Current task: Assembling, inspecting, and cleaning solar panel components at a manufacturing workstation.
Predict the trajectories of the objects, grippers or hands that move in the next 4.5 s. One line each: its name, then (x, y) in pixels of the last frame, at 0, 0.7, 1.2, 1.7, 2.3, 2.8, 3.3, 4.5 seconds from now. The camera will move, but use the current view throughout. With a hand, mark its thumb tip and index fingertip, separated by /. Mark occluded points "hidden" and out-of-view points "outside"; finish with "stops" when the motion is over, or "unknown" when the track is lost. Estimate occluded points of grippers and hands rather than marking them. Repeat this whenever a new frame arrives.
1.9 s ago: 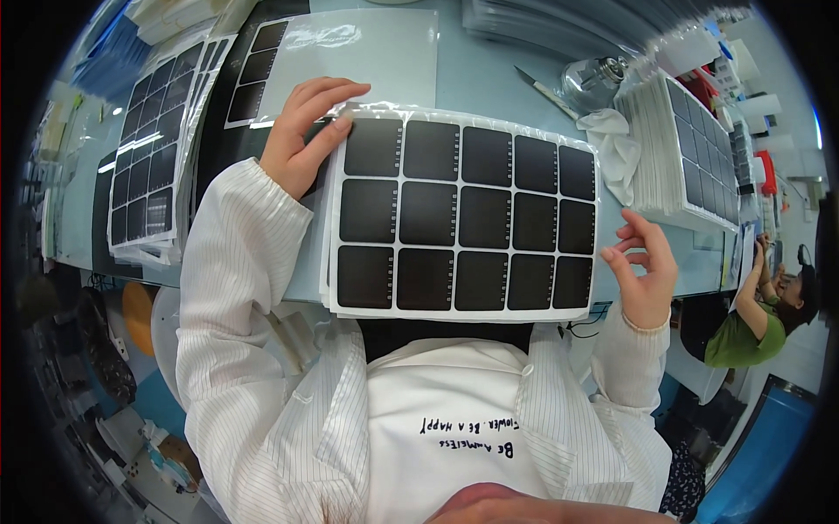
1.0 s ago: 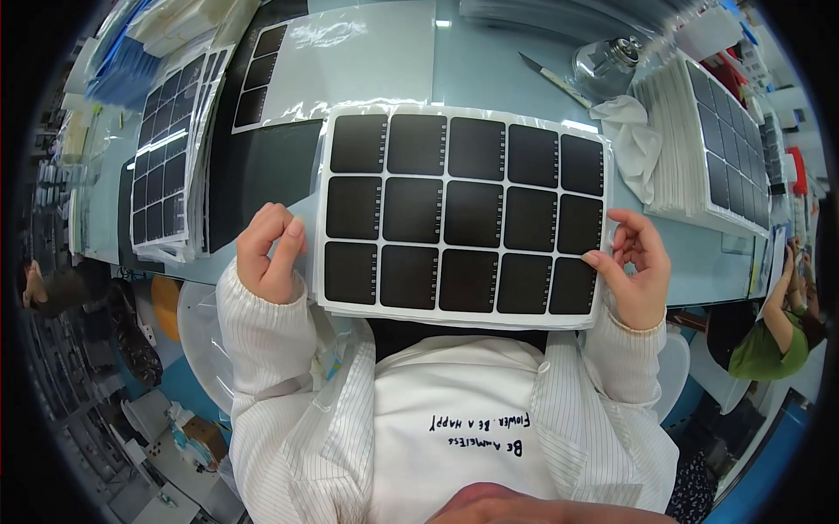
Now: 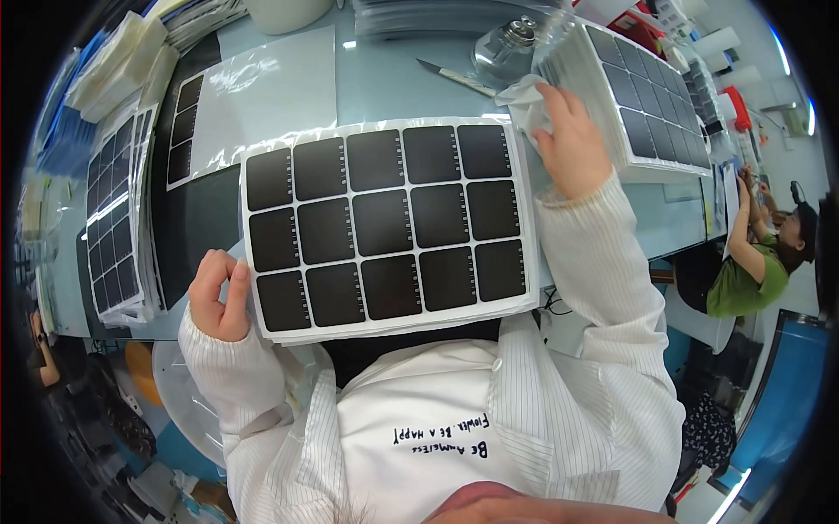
white sheet of black square panels: (383, 223) (372, 207) (349, 208) (383, 212) (376, 190) (382, 222) (376, 221) (407, 292)
white cleaning cloth: (526, 105) (328, 264) (329, 265) (326, 262) (329, 259) (552, 116) stops
left hand: (241, 267)/(233, 286) (262, 282)/(255, 296) (266, 279)/(257, 291) (266, 280)/(258, 291) (248, 282)/(241, 293) (243, 273)/(235, 286) (236, 267)/(229, 286) (247, 355)/(244, 357)
right hand: (546, 123)/(541, 96) (355, 313)/(314, 301) (339, 334)/(314, 318) (341, 339)/(332, 325) (380, 285)/(369, 273) (534, 221)/(533, 196) (530, 234)/(523, 208) (574, 271)/(580, 283)

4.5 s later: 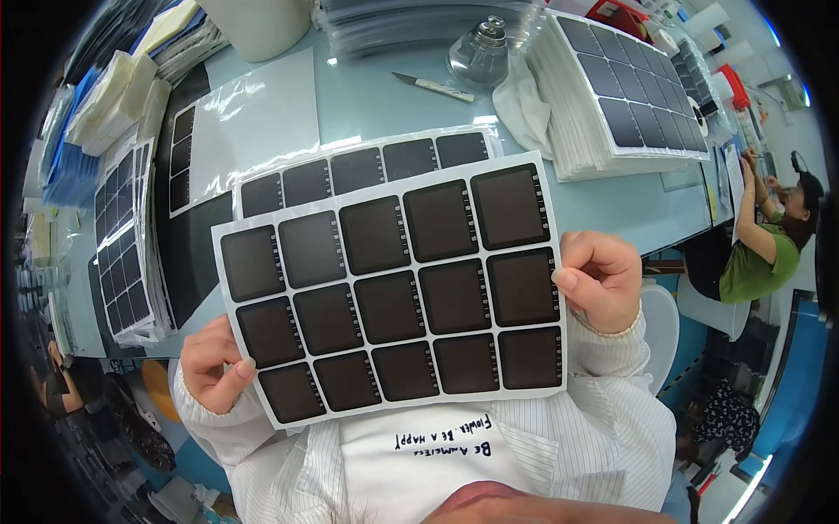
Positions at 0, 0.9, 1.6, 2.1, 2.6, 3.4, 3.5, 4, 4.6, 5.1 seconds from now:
white sheet of black square panels: (388, 305) (393, 247) (401, 191) (440, 153) (595, 84) (628, 85) (626, 85) (614, 84) (634, 85) (634, 85)
left hand: (249, 368)/(247, 371) (230, 307)/(229, 333) (221, 296)/(217, 309) (226, 261)/(217, 280) (513, 52)/(486, 68) (590, 85)/(569, 98) (589, 87)/(567, 102) (478, 170)/(484, 122) (464, 179)/(471, 133) (468, 146)/(478, 126)
right hand: (558, 274)/(565, 285) (564, 184)/(568, 202) (601, 186)/(607, 198) (655, 174)/(661, 189) (715, 129)/(709, 130) (695, 92)/(690, 94) (695, 92)/(689, 95) (692, 91)/(687, 95) (711, 158)/(711, 150) (494, 157)/(494, 142)

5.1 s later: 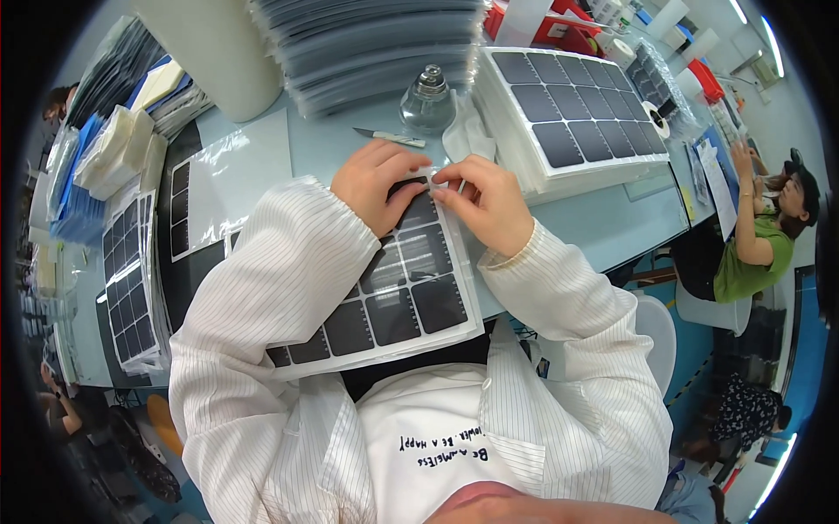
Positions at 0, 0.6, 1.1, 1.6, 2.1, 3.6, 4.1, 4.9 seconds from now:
white sheet of black square panels: (363, 282) (363, 282) (341, 269) (357, 268) (366, 276) (353, 333) (339, 339) (336, 318)
clear protective plastic film: (378, 269) (376, 260) (299, 331) (240, 439) hidden hidden hidden hidden
left hand: (418, 188)/(423, 169) (410, 191)/(412, 183) (228, 407)/(234, 400) (202, 498)/(209, 497) (166, 380)/(164, 375) (221, 349)/(222, 366) (216, 352)/(214, 371) (224, 330)/(224, 346)
right hand: (442, 195)/(442, 181) (420, 164)/(421, 174) (428, 159)/(429, 172) (441, 154)/(439, 165) (474, 209)/(474, 220) (476, 283)/(495, 296) (470, 295)/(489, 305) (476, 178)/(483, 165)

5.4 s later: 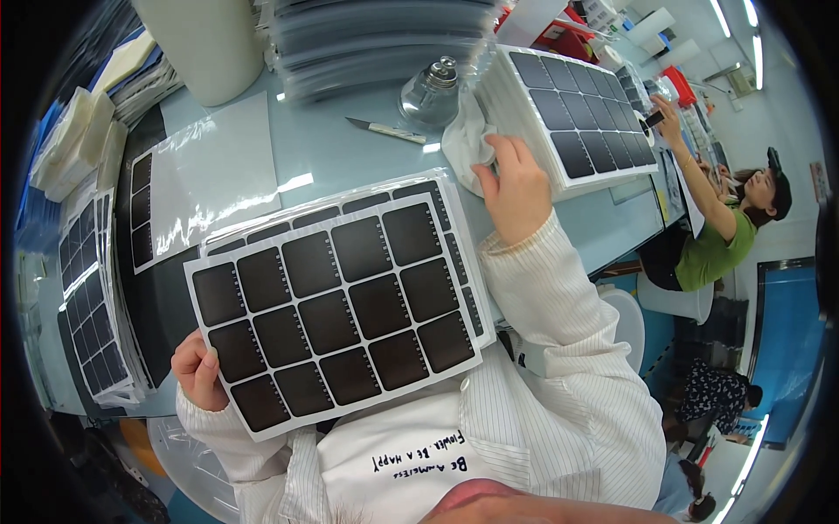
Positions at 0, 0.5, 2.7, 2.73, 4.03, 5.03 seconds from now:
white cleaning cloth: (467, 141) (474, 136) (478, 74) (484, 76) (450, 217) (485, 121)
white sheet of black square panels: (329, 321) (325, 322) (315, 325) (315, 325) (305, 336) (314, 326)
left hand: (211, 355)/(212, 372) (212, 356)/(213, 371) (201, 357)/(204, 373) (200, 358)/(203, 373) (180, 357)/(196, 349) (199, 354)/(207, 369)
right hand: (476, 169)/(483, 158) (496, 156)/(484, 151) (467, 88)/(462, 69) (470, 88)/(463, 67) (454, 246)/(442, 229) (487, 123)/(489, 85)

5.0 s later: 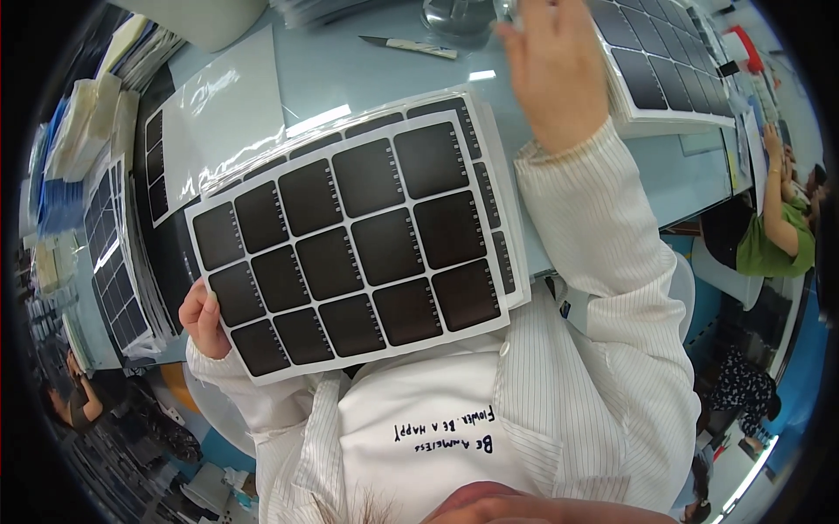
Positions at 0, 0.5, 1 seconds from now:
white cleaning cloth: (509, 16) (469, 62) (469, 62)
left hand: (209, 299)/(219, 313) (226, 295)/(224, 309) (207, 295)/(213, 314)
right hand: (520, 26)/outside (503, 176)/(504, 188) (524, 162)/(531, 192)

